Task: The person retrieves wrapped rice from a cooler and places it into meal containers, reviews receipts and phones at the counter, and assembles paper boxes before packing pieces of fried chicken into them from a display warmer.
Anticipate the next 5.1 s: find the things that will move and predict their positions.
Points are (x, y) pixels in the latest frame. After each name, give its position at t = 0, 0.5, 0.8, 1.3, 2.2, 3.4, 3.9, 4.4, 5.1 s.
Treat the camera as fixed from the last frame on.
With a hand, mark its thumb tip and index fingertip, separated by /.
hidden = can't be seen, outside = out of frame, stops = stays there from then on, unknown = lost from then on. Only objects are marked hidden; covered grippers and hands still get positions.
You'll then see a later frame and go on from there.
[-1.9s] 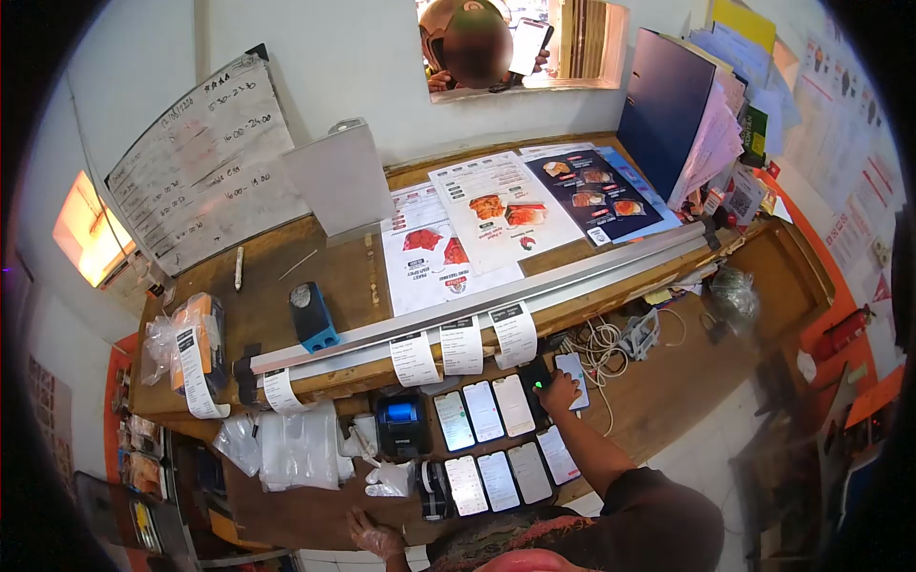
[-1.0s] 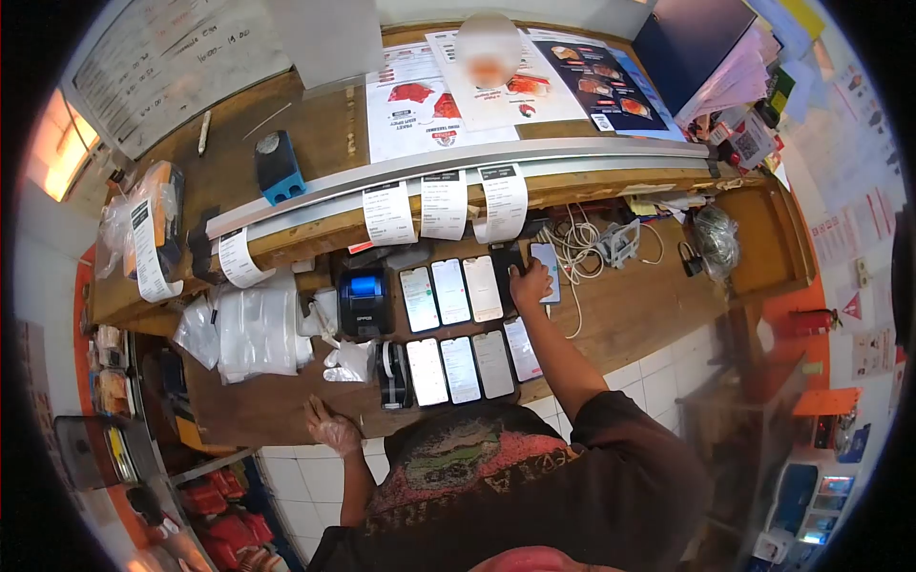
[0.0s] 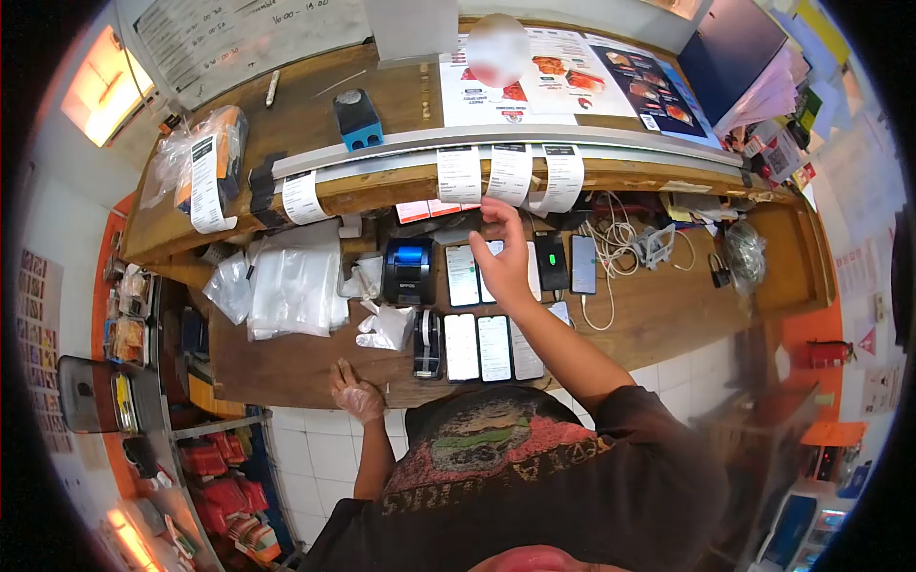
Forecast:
long printed receipt: (458, 174) (457, 200) (482, 202) (552, 2) outside hidden hidden hidden hidden
left hand: (360, 383)/(343, 361) (359, 382)/(344, 362) (359, 382)/(344, 361) (356, 383)/(343, 366) (359, 380)/(344, 360) (367, 368)/(352, 354) (359, 381)/(346, 361) (354, 397)/(334, 381) outside
right hand: (472, 236)/(483, 210) (459, 237)/(479, 211) (487, 221)/(502, 181) (540, 26)/outside outside (405, 506)/(321, 500) (548, 356)/(542, 349) (469, 322)/(462, 315) (254, 542)/(252, 542)

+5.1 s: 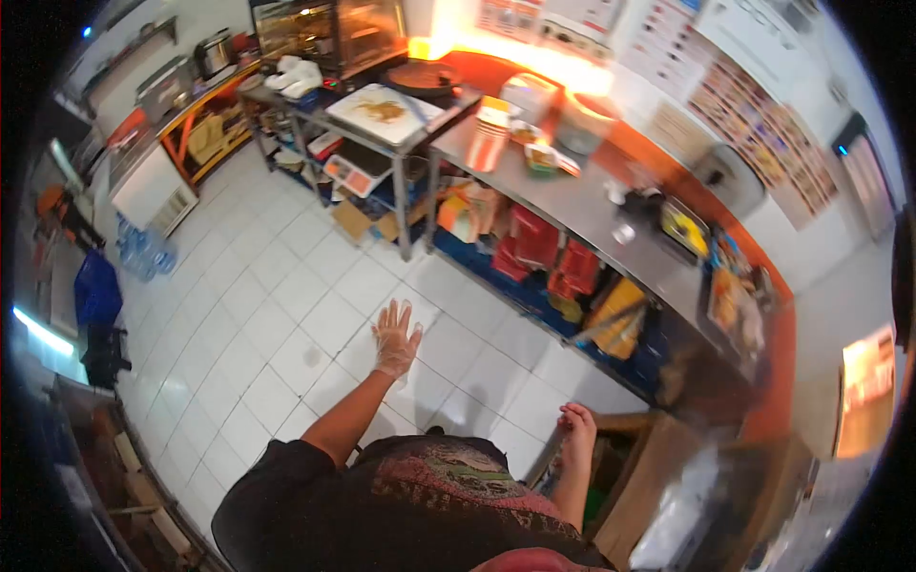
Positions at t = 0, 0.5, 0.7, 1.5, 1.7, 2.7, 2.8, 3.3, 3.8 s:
left hand: (418, 335)/(407, 309) (297, 333)/(294, 341) (284, 310)/(279, 313) (229, 187)/(228, 193) (225, 183)/(225, 188) (273, 80)/(275, 82) (279, 88)/(280, 91) (272, 91)/(276, 93) (265, 105)/(272, 103)
right hand: (571, 412)/(570, 406) (473, 208)/(470, 208) (406, 147)/(403, 146) (285, 96)/(284, 97) (272, 81)/(271, 83) (303, 100)/(309, 105) (302, 98)/(307, 104) (302, 103)/(310, 104) (312, 102)/(321, 100)

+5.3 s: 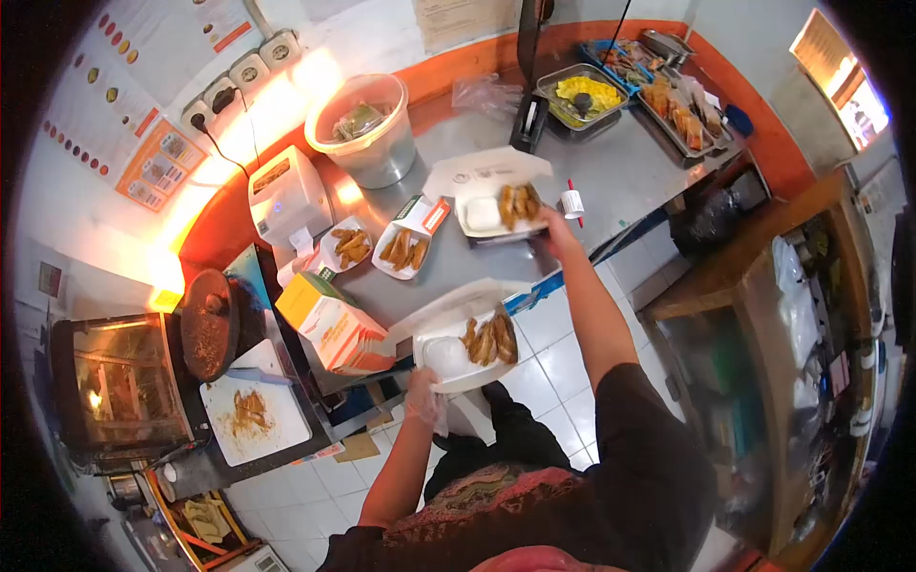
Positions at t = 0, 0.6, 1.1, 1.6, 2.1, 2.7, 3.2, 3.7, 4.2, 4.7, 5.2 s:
open white meal box with rice and chicken: (495, 196) (460, 150) stops
open white meal box with rice and chicken: (464, 343) (511, 196) stops
small curled receipt: (572, 203) (572, 203) (576, 174) (631, 250) (600, 394) hidden hidden hidden hidden hidden hidden
left hand: (436, 374)/(434, 374) (484, 262)/(473, 254) (476, 384)/(479, 377) (466, 378)/(469, 369) (509, 330)/(512, 325) (556, 261)/(553, 258) (616, 70)/(613, 77) (674, 196)/(673, 205) (586, 244)/(580, 243) (441, 412)/(434, 398) (344, 359)/(352, 353)
right hand: (537, 210)/(527, 206) (607, 254)/(605, 245) (580, 183)/(585, 179) (649, 253)/(645, 255) (613, 385)/(603, 395) (657, 268)/(662, 277) (681, 201)/(683, 210) (685, 265)/(677, 267) (714, 202)/(709, 204) (416, 299)/(415, 307) (357, 361)/(369, 360)

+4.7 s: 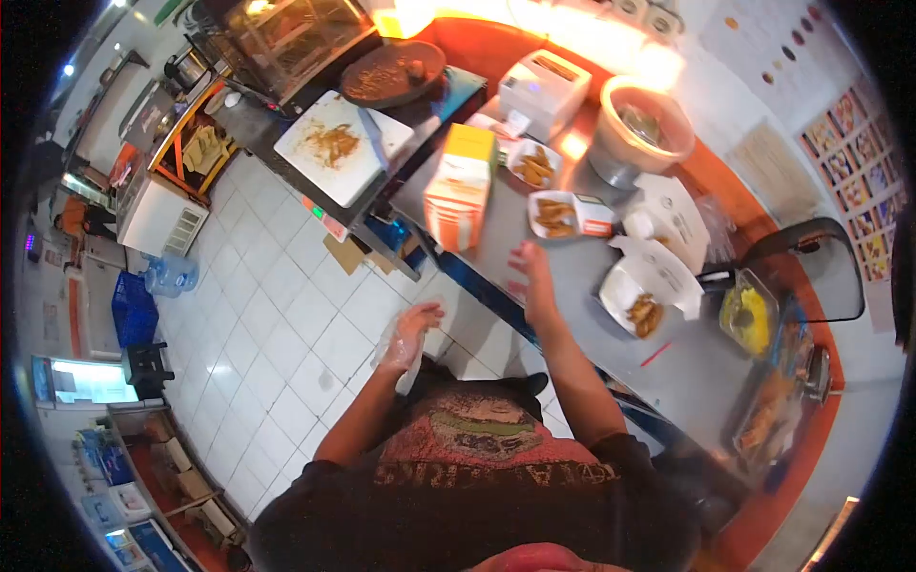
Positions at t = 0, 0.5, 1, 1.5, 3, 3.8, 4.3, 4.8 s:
stack of orange, yellow and green paper cartons: (461, 186) (466, 192) (365, 198) (197, 160) (91, 93) (97, 89) (100, 88) hidden
left hand: (434, 313)/(442, 302) (438, 207)/(444, 212) (312, 222)/(337, 190) (176, 177)/(187, 164) (85, 97)/(89, 93) (89, 91)/(92, 88) (88, 94)/(90, 90) (101, 88)/(97, 86)
right hand: (529, 248)/(518, 250) (443, 219)/(447, 230) (336, 221)/(357, 209) (185, 172)/(198, 162) (173, 112)/(175, 111) (180, 108)/(183, 107) stops

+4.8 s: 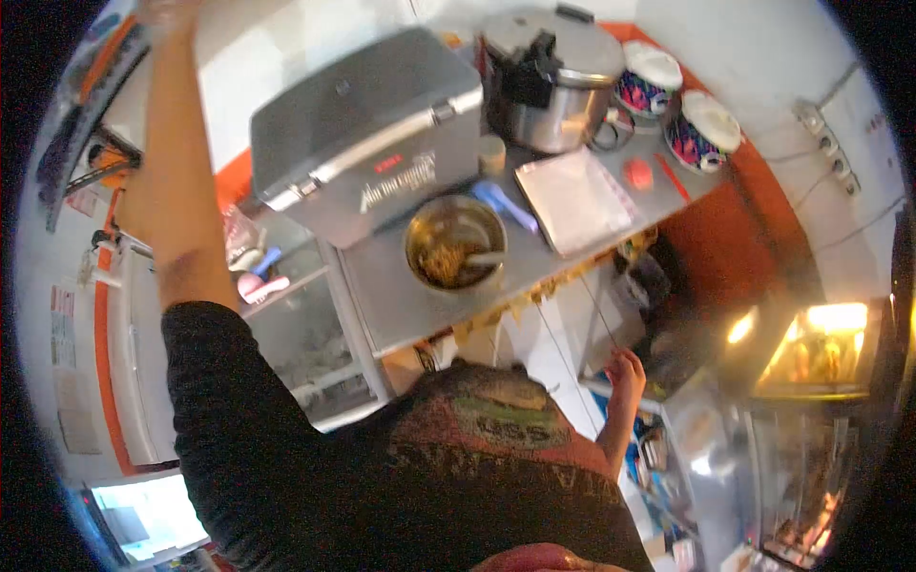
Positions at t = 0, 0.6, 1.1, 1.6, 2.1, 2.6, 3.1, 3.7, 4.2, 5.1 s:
small strip of fried chicken: (697, 431) (697, 431) (693, 428) (721, 437) (773, 424) (683, 444) (588, 450) hidden hidden hidden
right hand: (622, 357)/(622, 350) (629, 400)/(628, 395) (691, 435)/(696, 435) (714, 442)/(716, 441) (793, 401)/(803, 378) (808, 368)/(809, 356) (690, 390)/(689, 374) (753, 509)/(758, 500) (783, 495)/(792, 505) outside/(697, 570)

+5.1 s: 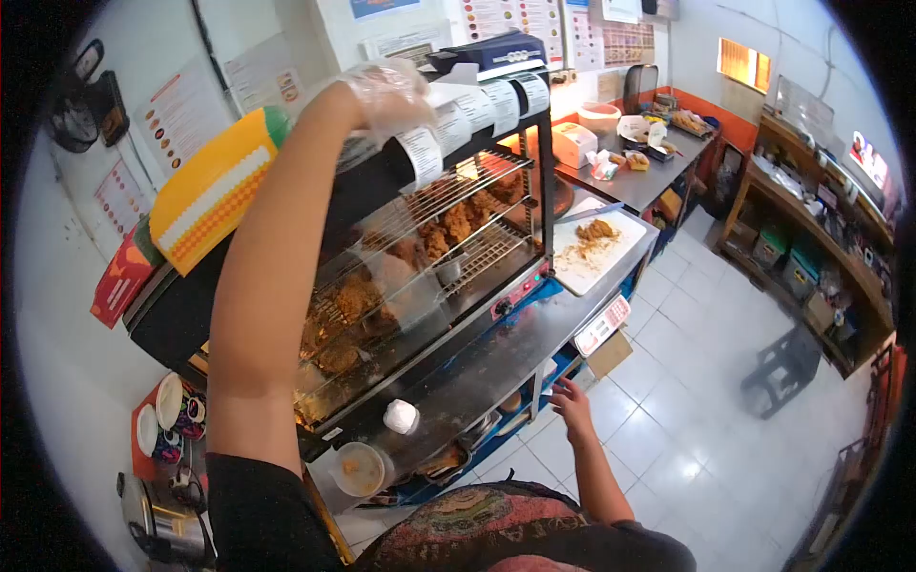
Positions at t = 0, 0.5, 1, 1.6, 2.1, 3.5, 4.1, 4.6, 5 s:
unfolded red and white paper box: (426, 89) (435, 84) (430, 79) (429, 27) (441, 296) outside outside outside (642, 521)
left hand: (431, 116)/(418, 100) (433, 115)/(414, 93) (427, 99)/(402, 93) (406, 48)/(406, 38) (343, 314)/(361, 283) outside outside outside (641, 535)/(631, 525)
right hand: (553, 396)/(560, 378) (589, 420)/(594, 408) (576, 417)/(579, 405) (579, 413)/(578, 403) (553, 367)/(545, 360) outside outside outside/(435, 570) (641, 509)/(643, 498)

